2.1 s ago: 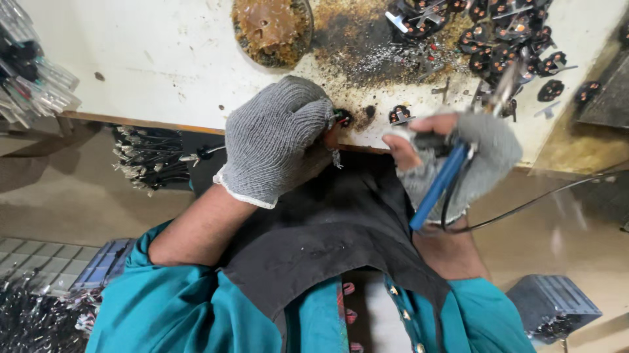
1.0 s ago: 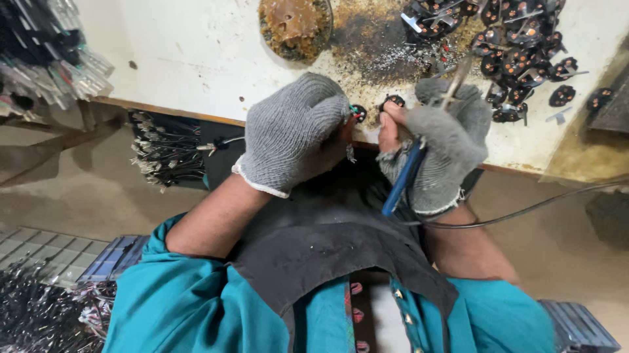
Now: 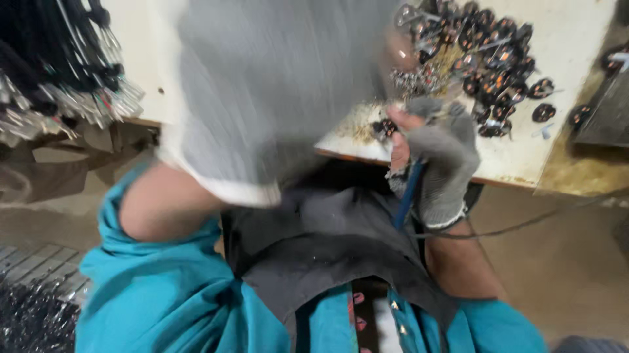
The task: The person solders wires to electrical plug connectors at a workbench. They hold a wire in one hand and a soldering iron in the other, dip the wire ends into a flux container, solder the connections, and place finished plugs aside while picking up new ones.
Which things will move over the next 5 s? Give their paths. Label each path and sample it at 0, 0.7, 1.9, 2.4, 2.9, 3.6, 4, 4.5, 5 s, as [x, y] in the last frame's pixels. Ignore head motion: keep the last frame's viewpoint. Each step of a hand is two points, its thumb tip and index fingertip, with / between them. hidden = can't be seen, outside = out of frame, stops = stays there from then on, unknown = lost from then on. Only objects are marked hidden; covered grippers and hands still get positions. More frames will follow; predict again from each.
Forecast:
blue-handled soldering iron: [421, 162] [406, 165] [398, 160] [399, 159] [398, 157] [400, 158] stops
black plug connector: [385, 127] [374, 131] [371, 126] stops
bundle of black cables with plugs: [54, 59] [95, 50] hidden hidden hidden hidden hidden hidden hidden
large bundle of black cables with bare wire ends: hidden hidden outside outside outside outside outside outside [71, 59]
right hand: [390, 136]/[397, 130] [383, 138]/[379, 126] [374, 133]/[380, 139] [376, 145]/[371, 126] [379, 154]/[374, 135] [380, 140]/[377, 135] [374, 134]/[382, 117] [374, 136]/[380, 124] [372, 133]/[381, 131]

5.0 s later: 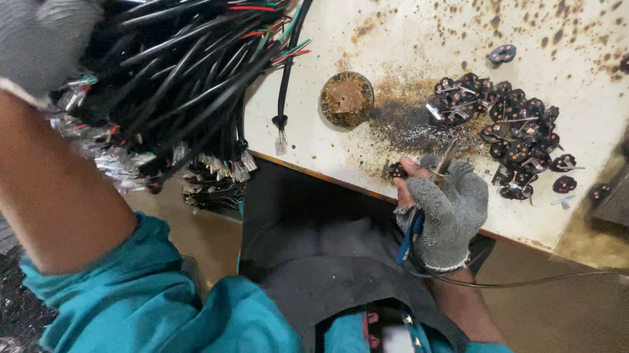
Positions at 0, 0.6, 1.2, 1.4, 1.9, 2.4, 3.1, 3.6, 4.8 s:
blue-handled soldering iron: [425, 204] [423, 206] [445, 251] [459, 249] [465, 253] [457, 248] [445, 213] [431, 215] [423, 259]
round tin of brown flux: [347, 100] [347, 100] [347, 100] [347, 100] [347, 100] [347, 100] [404, 124] [415, 126] [415, 126]
black cable with red and green wires: hidden [274, 87] [366, 228] [367, 221] [363, 219] [355, 220] [313, 146] [355, 138] [367, 196]
large bundle of black cables with bare wire ends: [167, 83] [192, 113] stops
left hand: [183, 84]/[155, 64] [270, 116]/[259, 100] [360, 253]/[360, 226] [377, 229]/[376, 219] [376, 224]/[379, 217] [378, 232]/[375, 218] [338, 139]/[331, 140] [381, 138]/[372, 138] [380, 203]/[369, 189]
right hand: [399, 179]/[408, 180] [395, 182]/[402, 167] [387, 234]/[390, 225] [397, 224]/[393, 217] [398, 235]/[402, 226] [399, 233]/[402, 228] [404, 194]/[417, 180] [399, 189]/[404, 188] [402, 250]/[407, 236]

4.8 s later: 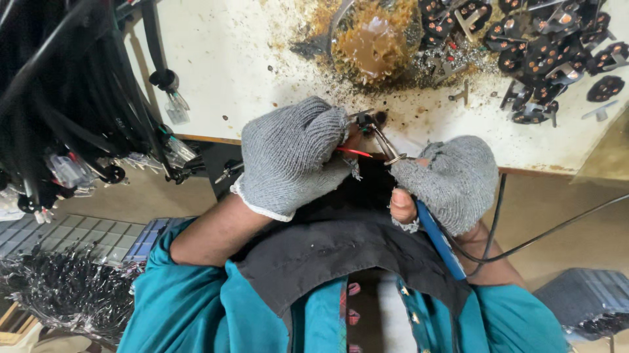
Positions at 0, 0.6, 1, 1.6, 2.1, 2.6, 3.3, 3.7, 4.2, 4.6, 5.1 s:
blue-handled soldering iron: [417, 198] [404, 197] [406, 197] [400, 193] [400, 190] [474, 170] [451, 163] [450, 166] [446, 169] [456, 158] [448, 163]
left hand: [354, 151]/[335, 140] [354, 152]/[346, 134] [351, 154]/[345, 136] [353, 153]/[345, 130] [354, 150]/[346, 134] [356, 145]/[346, 133] [356, 150]/[346, 132] [359, 150]/[347, 131] [357, 185]/[346, 133] [349, 162]/[346, 153] [351, 171]/[342, 160]
right hand: [393, 191]/[395, 176] [384, 187]/[391, 201] [385, 172]/[397, 191] [384, 186]/[399, 204] [381, 186]/[398, 206] [426, 167]/[470, 107] [402, 126]/[415, 105] [379, 168]/[395, 148] [376, 154]/[377, 153] [376, 169]/[388, 146] [373, 163]/[379, 153]

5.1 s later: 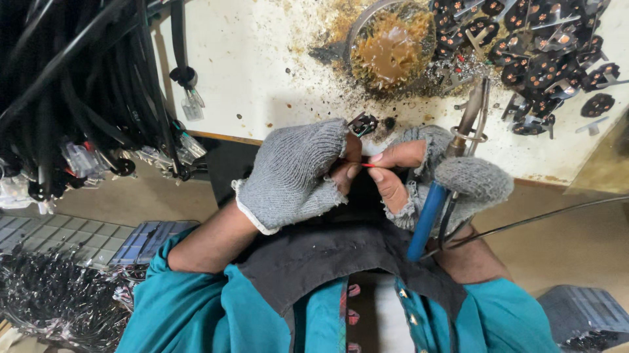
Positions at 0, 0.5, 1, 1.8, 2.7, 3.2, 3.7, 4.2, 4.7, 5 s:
blue-handled soldering iron: [447, 172] [452, 169] [482, 161] [463, 166] [409, 160] [422, 163] [430, 168] [414, 204] [406, 202] [400, 198]
black plug connector: [364, 125] [357, 118] [313, 18] [310, 12] [369, 137] [367, 128] stops
black cable with red and green wires: [339, 164] [336, 168] [291, 83] [292, 81] [339, 153] [350, 142] [354, 136] [358, 137] stops
left hand: [357, 176]/[348, 164] [360, 181]/[350, 161] [331, 78]/[313, 82] [332, 71]/[320, 70] [351, 167]/[341, 150] [352, 154]/[350, 131] [356, 146]/[350, 136] [359, 148]/[358, 130] [356, 153]/[359, 131] [359, 156]/[358, 134]
right hand: [375, 170]/[382, 161] [378, 174]/[388, 166] [409, 141]/[420, 136] [398, 138]/[408, 133] [378, 144]/[381, 144] [377, 137]/[397, 144] [389, 163]/[403, 156] [395, 193]/[396, 184] [386, 180]/[401, 202] [385, 179]/[391, 201]

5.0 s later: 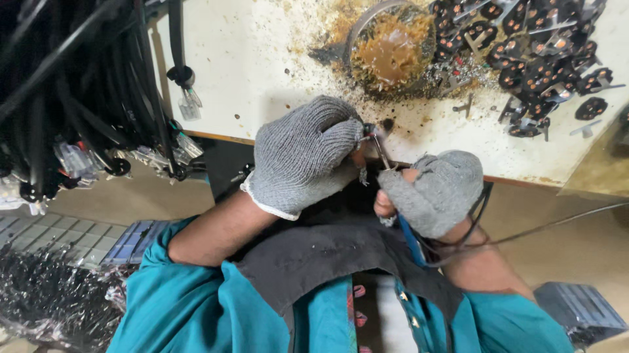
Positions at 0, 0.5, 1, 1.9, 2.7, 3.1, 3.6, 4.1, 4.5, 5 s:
blue-handled soldering iron: [397, 198] [411, 202] [402, 202] [585, 187] [440, 185] [420, 170] [416, 160] [450, 148] [443, 169] [446, 162]
black plug connector: [370, 129] [369, 128] [369, 130] [370, 129] [370, 129] [368, 131] [367, 129] [370, 125] [386, 144] hidden
black cable with red and green wires: [358, 139] [357, 138] [357, 139] [357, 140] [357, 138] [356, 139] [356, 140] [356, 134] [351, 152] hidden
black plug connector: hidden hidden hidden [523, 129] [398, 153] [399, 135] [401, 113] [398, 114] [400, 116] [397, 110]
left hand: [357, 156]/[356, 134] [356, 153]/[357, 130] [356, 158]/[358, 134] [360, 155]/[356, 134] [358, 153]/[356, 133] [356, 150]/[358, 127] [358, 156]/[349, 137] [352, 149]/[347, 133] [360, 158]/[359, 138] [336, 82]/[358, 31]
right hand: [382, 179]/[388, 201] [392, 189]/[391, 179] [382, 184]/[390, 197] [529, 139]/[580, 159] [399, 151]/[405, 154] [394, 150]/[383, 138] [395, 135]/[395, 135] [402, 132]/[410, 126] [382, 149]/[396, 124] [420, 125]/[430, 104]

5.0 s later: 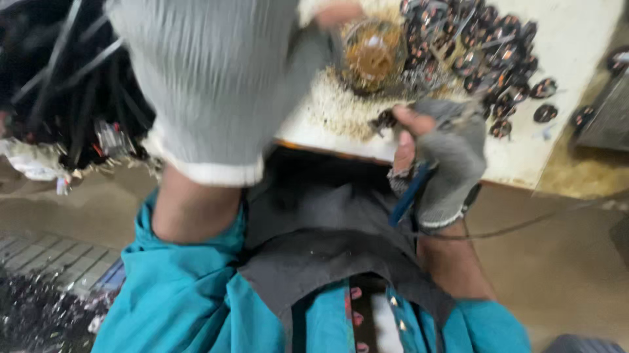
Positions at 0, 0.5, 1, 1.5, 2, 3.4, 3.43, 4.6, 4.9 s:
blue-handled soldering iron: [429, 165] [411, 160] [411, 167] [433, 182] [418, 176] [448, 184] [447, 179] [421, 191] [412, 206]
black plug connector: [385, 120] [376, 123] [371, 129] stops
black cable with red and green wires: hidden [149, 84] [207, 144] [337, 180] [339, 188] [308, 157] [302, 144] [337, 147] [343, 146]
left hand: [328, 72]/[342, 29] [175, 83]/[156, 79] [224, 139]/[212, 134] [323, 208]/[331, 174] [332, 202]/[332, 184] [345, 151]/[332, 147] [340, 139]/[328, 137] [351, 163]/[344, 144] [357, 161]/[350, 140]
right hand: [405, 132]/[413, 115] [378, 137]/[382, 131] [367, 151]/[393, 143] [377, 180]/[373, 175] [366, 176]/[367, 173] [385, 159]/[392, 159] [388, 155]/[395, 155] [390, 202]/[410, 168] [383, 207]/[396, 180]

